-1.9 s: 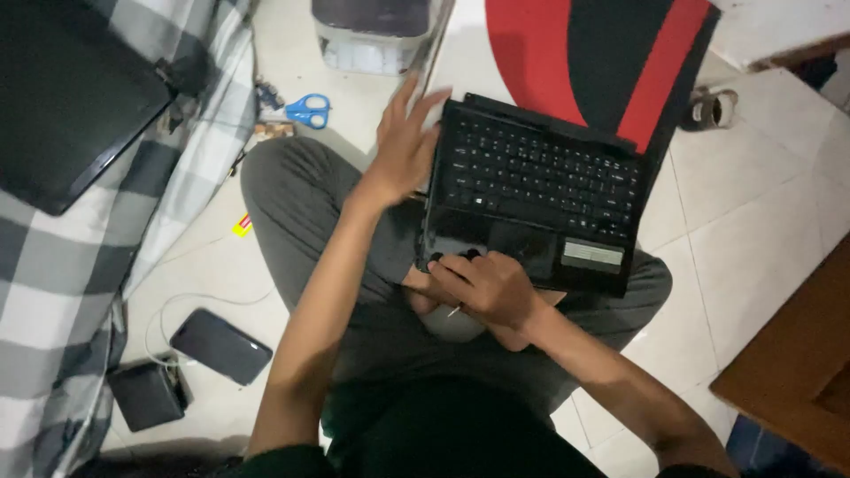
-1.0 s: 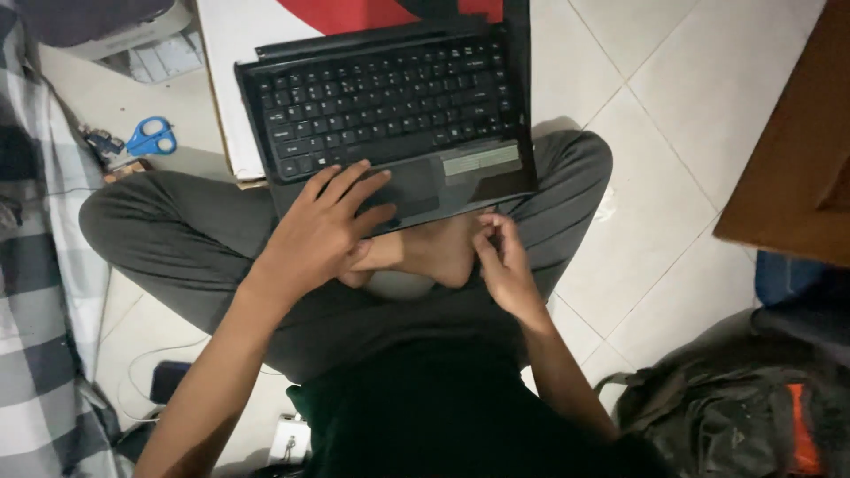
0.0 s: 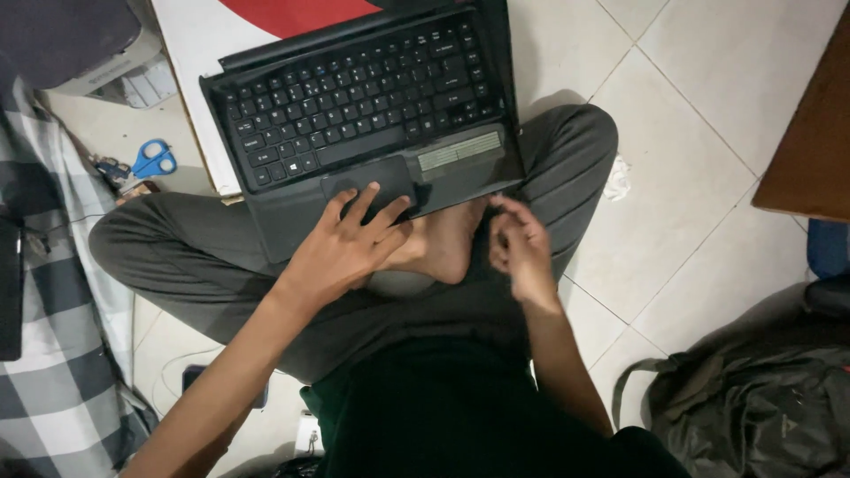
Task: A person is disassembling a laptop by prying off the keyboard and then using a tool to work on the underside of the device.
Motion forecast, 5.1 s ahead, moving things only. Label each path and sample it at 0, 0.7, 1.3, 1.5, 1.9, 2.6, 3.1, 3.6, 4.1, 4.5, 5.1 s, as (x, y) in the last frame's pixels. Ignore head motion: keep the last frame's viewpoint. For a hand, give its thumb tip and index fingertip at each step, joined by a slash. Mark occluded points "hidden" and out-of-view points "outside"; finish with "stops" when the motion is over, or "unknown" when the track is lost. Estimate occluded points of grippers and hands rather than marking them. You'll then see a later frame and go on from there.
black laptop base with keyboard: (364, 129) (366, 125) (363, 129) (371, 120) (386, 104) (388, 97) (357, 140) (365, 133) stops
thin black screwdriver: hidden (538, 193) hidden hidden hidden hidden hidden (453, 251) (442, 252) (459, 237) (465, 240)
left hand: (384, 233)/(405, 223) (435, 246)/(459, 192) (478, 211)/(512, 178) (510, 171)/(517, 155) (539, 155)/(555, 135) (547, 151)/(556, 146) (388, 270)/(375, 265) (406, 218)/(414, 195) (412, 232)/(440, 191) (417, 237)/(440, 209) (413, 237)/(437, 193)
right hand: (504, 218)/(492, 202) (503, 189)/(522, 165) (492, 202)/(518, 168) (497, 188)/(525, 162) (506, 176)/(532, 164) (516, 193)/(537, 169) (451, 249)/(434, 227) (424, 225)/(430, 228) (434, 217)/(433, 207) (454, 207)/(468, 185) (467, 199)/(467, 195)

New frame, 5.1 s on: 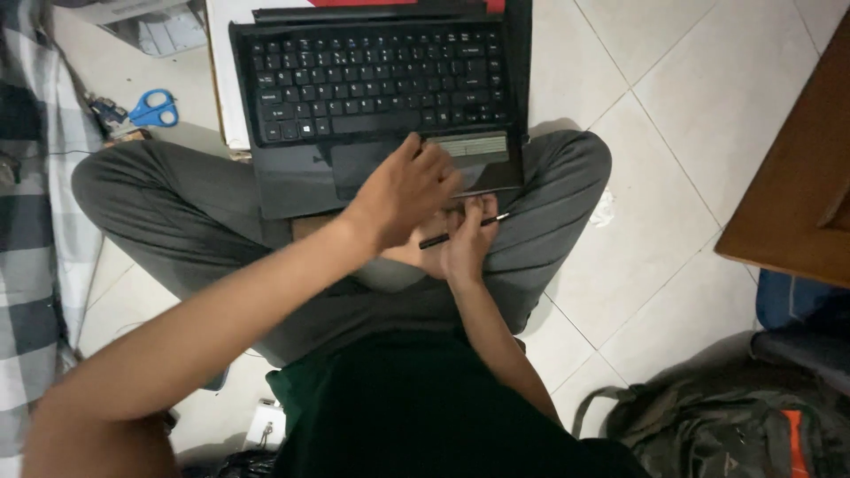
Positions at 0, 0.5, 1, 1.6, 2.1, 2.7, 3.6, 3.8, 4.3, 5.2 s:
black laptop base with keyboard: (379, 109) (383, 112) (380, 115) (381, 115) (380, 113) (362, 104) (352, 106) (351, 106) (385, 105) (406, 120)
thin black screwdriver: (462, 231) (463, 232) (497, 220) (482, 228) (484, 227) (445, 253) hidden hidden hidden hidden
left hand: (411, 222)/(443, 181) (449, 193)/(453, 184) (445, 207)/(480, 191) (441, 208)/(470, 192) (480, 216)/(527, 173) (493, 191)/(494, 167) (488, 193)/(503, 167) (490, 197)/(502, 169) (369, 200)/(354, 186) (263, 217)/(242, 179)
right hand: (470, 190)/(470, 188) (473, 199)/(475, 206) (481, 207)/(490, 191) (500, 194)/(536, 169) (488, 200)/(520, 177) (451, 205)/(467, 187) (495, 196)/(490, 176) (512, 199)/(499, 178) (567, 178)/(576, 172) (568, 71)/(562, 78)

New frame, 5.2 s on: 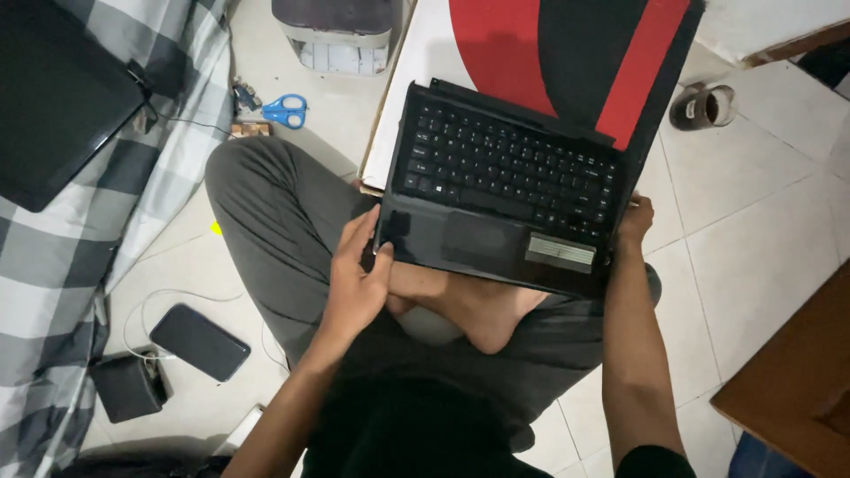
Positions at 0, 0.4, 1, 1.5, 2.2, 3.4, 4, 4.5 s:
black laptop base with keyboard: (502, 189) (496, 179) (495, 190) (489, 217) (472, 222) (469, 207) (460, 206) (451, 215)
left hand: (385, 243)/(378, 203) (413, 259)/(379, 194) (400, 270)/(398, 230) (395, 313)/(421, 311) (397, 330)/(415, 305) (402, 271)/(399, 226) (402, 275)/(405, 252) (409, 269)/(408, 226)
right hand: (639, 193)/(631, 196) (695, 165)/(697, 160) (392, 122)/(424, 103) (381, 205)/(388, 181) (397, 288)/(389, 267) (404, 285)/(403, 261) (388, 303)/(387, 256) (387, 291)/(374, 234)

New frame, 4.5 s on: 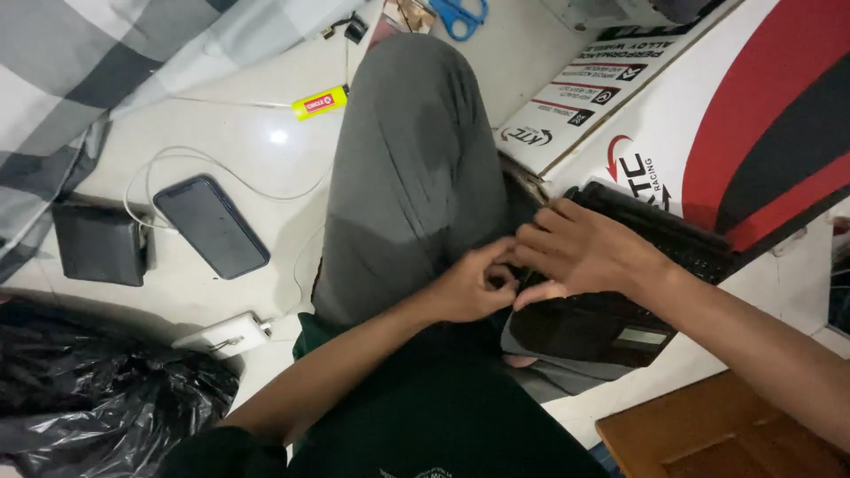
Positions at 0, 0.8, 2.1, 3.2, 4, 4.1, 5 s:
black laptop base with keyboard: (618, 279) (625, 281) (638, 285) (638, 291) (670, 276) (666, 280) (661, 291)
left hand: (518, 286)/(536, 241) (519, 285)/(531, 242) (530, 277)/(551, 223) (540, 276)/(557, 230) (532, 299)/(529, 274) (538, 308)/(530, 279) (538, 313)/(533, 268)
right hand: (511, 315)/(525, 251) (515, 274)/(535, 232) (625, 267)/(642, 238) (550, 362)/(622, 367) (540, 356)/(608, 359) (542, 358)/(605, 363) (585, 382)/(609, 394)

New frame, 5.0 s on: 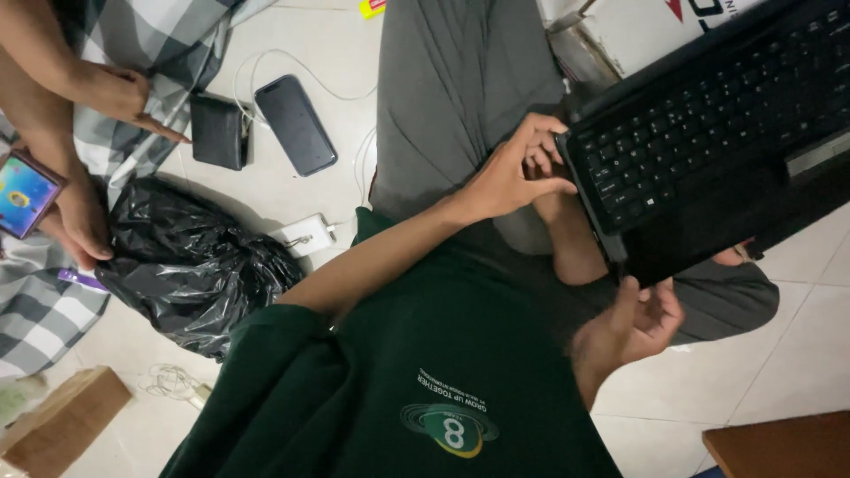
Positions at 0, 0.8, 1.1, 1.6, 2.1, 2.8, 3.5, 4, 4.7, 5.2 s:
black laptop base with keyboard: (724, 139) (733, 133) (732, 142) (728, 142) (730, 138) (732, 143) (729, 146) (704, 153) (710, 158) (727, 145)
left hand: (572, 185)/(562, 126) (567, 183)/(554, 127) (562, 187)/(551, 129) (552, 182)/(545, 134) (543, 163)/(544, 133) (539, 157)/(542, 130) (548, 162)/(550, 137) (536, 160)/(536, 136) stops
right hand: (634, 278)/(663, 290) (645, 293)/(664, 272) (636, 292)/(653, 270) (634, 283)/(645, 261) (631, 286)/(642, 266) (618, 287)/(648, 267) (614, 296)/(633, 274) (587, 285)/(611, 264) (620, 266)/(627, 258) (618, 249)/(617, 238)

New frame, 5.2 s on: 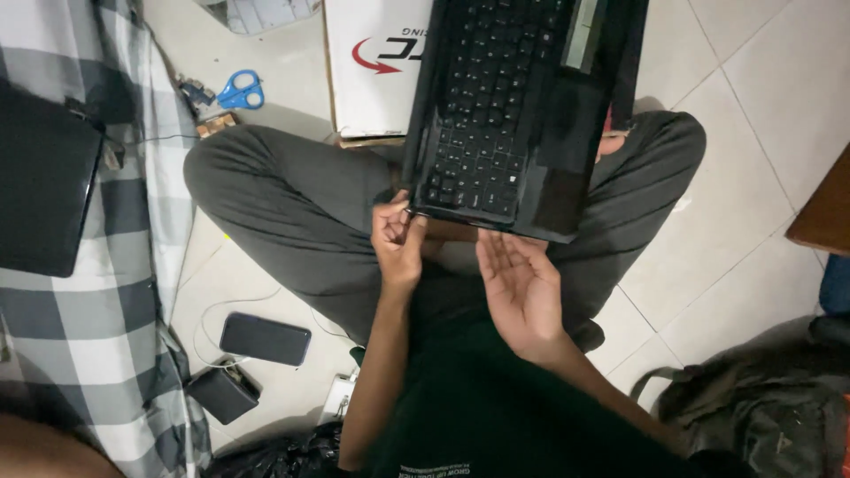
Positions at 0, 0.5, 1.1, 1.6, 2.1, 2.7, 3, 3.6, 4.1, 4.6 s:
black laptop base with keyboard: (515, 100) (512, 63) (517, 6) (523, 5) (515, 13) (521, 15) (522, 11) outside outside outside
left hand: (421, 218)/(404, 207) (392, 182)/(375, 164) (409, 157)/(392, 140) (415, 155)/(401, 136) (415, 154)/(398, 134) (424, 157)/(409, 140) (427, 161)/(413, 141) (493, 125)/(458, 116) (543, 66)/(500, 58) (560, 56)/(503, 51)
right hand: (517, 239)/(510, 230) (510, 211)/(487, 209) (512, 163)/(498, 168) (447, 191)/(427, 163) (424, 156)/(400, 125) (423, 158)/(397, 139) (434, 164)/(411, 143) (609, 105)/(649, 91) outside outside

